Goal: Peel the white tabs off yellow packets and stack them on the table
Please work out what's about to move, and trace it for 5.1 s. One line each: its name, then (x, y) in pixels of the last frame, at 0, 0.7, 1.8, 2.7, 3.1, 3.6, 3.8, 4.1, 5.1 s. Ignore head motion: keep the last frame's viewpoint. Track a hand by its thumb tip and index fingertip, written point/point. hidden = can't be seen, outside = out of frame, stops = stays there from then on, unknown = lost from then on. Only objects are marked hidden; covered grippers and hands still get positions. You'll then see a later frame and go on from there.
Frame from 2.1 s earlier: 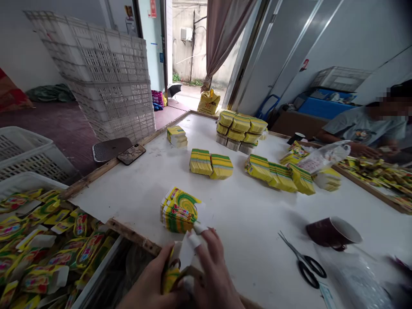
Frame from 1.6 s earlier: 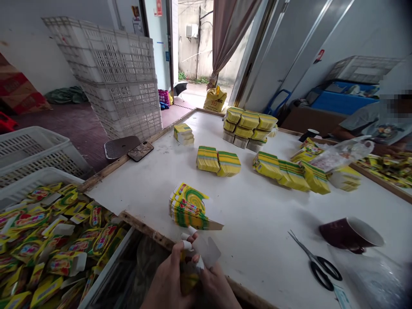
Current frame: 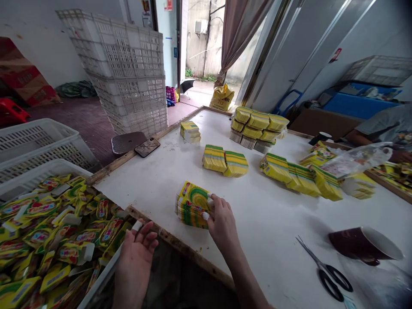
yellow and green packet: (197, 197) (170, 243) (196, 272) (191, 266) (100, 236) (85, 216) stops
yellow and green packet: hidden (199, 198) (199, 198) (199, 198) (199, 198) (193, 206) (155, 254) (173, 245) (206, 261)
right hand: (212, 215)/(208, 198) (172, 279)/(179, 251) (195, 270)/(190, 239) (198, 281)/(193, 268) (208, 224)/(208, 208) (205, 226)/(205, 206) (166, 294)/(173, 246) (177, 275)/(179, 249) (220, 251)/(195, 236)

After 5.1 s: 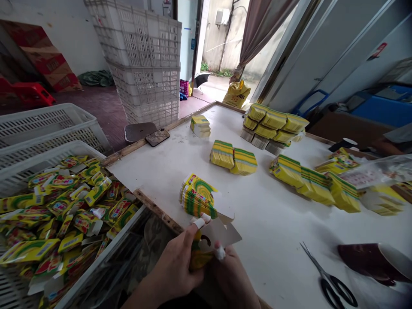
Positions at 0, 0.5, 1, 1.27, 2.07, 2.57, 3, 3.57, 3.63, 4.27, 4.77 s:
yellow and green packet: (205, 246) (204, 249) (195, 242) (193, 241) (47, 226) stops
yellow and green packet: (201, 188) (201, 188) (201, 188) (201, 188) (200, 189) (162, 231) (185, 235) (194, 249) (194, 249) (199, 247) (196, 250)
left hand: (201, 265)/(205, 223) (197, 268)/(206, 235) (192, 251)/(193, 227) (192, 254)/(193, 227) (137, 212)/(156, 209) (150, 235)/(171, 220) unknown
right hand: (220, 239)/(196, 224) (211, 243)/(198, 221) (203, 250)/(207, 220) (204, 252)/(196, 238) (215, 205)/(211, 192) (178, 251)/(184, 221) (189, 252)/(192, 245) (211, 247)/(220, 223) (215, 243)/(230, 216) (209, 242)/(199, 231) (193, 253)/(194, 223)

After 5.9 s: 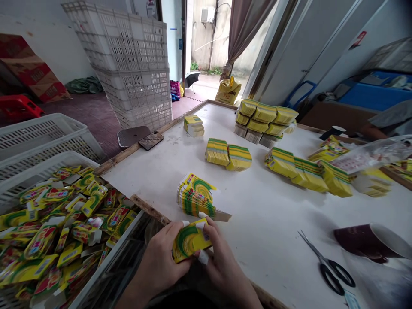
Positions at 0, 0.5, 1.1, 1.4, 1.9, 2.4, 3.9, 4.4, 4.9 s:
yellow and green packet: (191, 240) (72, 241) stops
yellow and green packet: (199, 187) (199, 188) (178, 220) (155, 237) (185, 233) (200, 251) (184, 236) hidden hidden
yellow and green packet: hidden hidden (199, 188) (199, 188) (199, 188) (199, 188) (199, 188) (198, 188) (151, 232)
left hand: (193, 251)/(191, 228) (144, 218)/(155, 215) (157, 241)/(173, 218) (139, 237)/(164, 225) (166, 235)/(175, 218) (203, 273)/(202, 230) (182, 246)/(173, 220) (151, 217)/(156, 213) (140, 234)/(162, 222)
right hand: (202, 251)/(198, 226) (216, 203)/(211, 188) (193, 235)/(196, 210) (161, 284)/(170, 243) (207, 240)/(199, 241) (211, 246)/(211, 220) (193, 249)/(205, 212) (215, 205)/(209, 188) (163, 277)/(170, 235)

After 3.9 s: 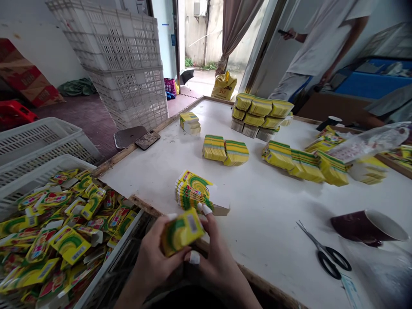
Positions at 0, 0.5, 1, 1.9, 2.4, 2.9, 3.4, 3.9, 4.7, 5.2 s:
yellow and green packet: (196, 185) (195, 185) (148, 230) (188, 247) (192, 243) (195, 249) (194, 246) (184, 236) stops
left hand: (181, 242)/(170, 217) (149, 216)/(154, 212) (136, 233)/(160, 220) (195, 261)/(192, 228) (196, 258)/(191, 224) (193, 262)/(194, 227) (199, 263)/(198, 227) (187, 248)/(183, 224) (186, 242)/(180, 220) (188, 238)/(179, 220)
right hand: (192, 244)/(202, 208) (212, 201)/(206, 184) (162, 273)/(168, 232) (200, 243)/(202, 222) (205, 231)/(191, 219) (196, 234)/(188, 222) (192, 253)/(187, 222) (196, 246)/(188, 226) (201, 243)/(186, 227) (192, 241)/(193, 209)

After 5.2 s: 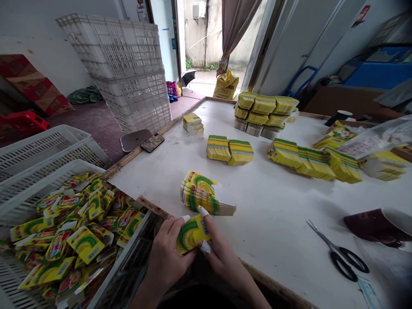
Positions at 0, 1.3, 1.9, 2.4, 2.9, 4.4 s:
yellow and green packet: (202, 183) (199, 186) (164, 227) (184, 231) (204, 247) hidden
left hand: (195, 238)/(186, 220) (135, 221)/(151, 215) (149, 224)/(180, 211) (143, 239)/(164, 204) (203, 255)/(200, 222) (124, 223)/(147, 213)
right hand: (199, 241)/(199, 210) (216, 199)/(210, 184) (176, 259)/(181, 226) (208, 232)/(197, 235) (204, 229)/(198, 211) (215, 202)/(211, 187)

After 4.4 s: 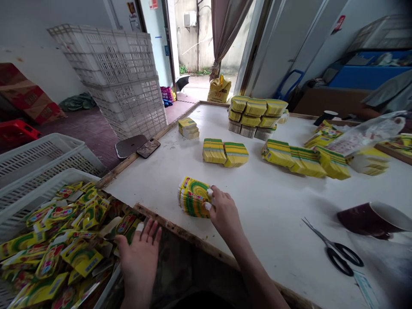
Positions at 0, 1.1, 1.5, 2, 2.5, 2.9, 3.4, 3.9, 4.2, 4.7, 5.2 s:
yellow and green packet: (197, 191) (185, 230) (188, 249) (205, 255) (196, 239) (192, 251) (121, 227) (129, 221) stops
yellow and green packet: hidden (198, 189) (198, 189) (198, 189) (198, 189) (198, 189) (198, 189) (201, 190) (191, 198) (168, 230) (181, 230)
left hand: (121, 232)/(144, 221) (178, 230)/(180, 226) (185, 276)/(181, 217) (203, 266)/(203, 236) (191, 253)/(189, 226) (190, 266)/(195, 242) (120, 236)/(140, 215) unknown
right hand: (212, 205)/(208, 190) (193, 243)/(195, 240) (205, 249)/(196, 254) (202, 238)/(191, 224) (205, 243)/(195, 219) (204, 261)/(194, 251) (207, 213)/(207, 193) (213, 207)/(208, 189) (212, 218)/(203, 200) (179, 257)/(183, 241) (188, 239)/(197, 239)

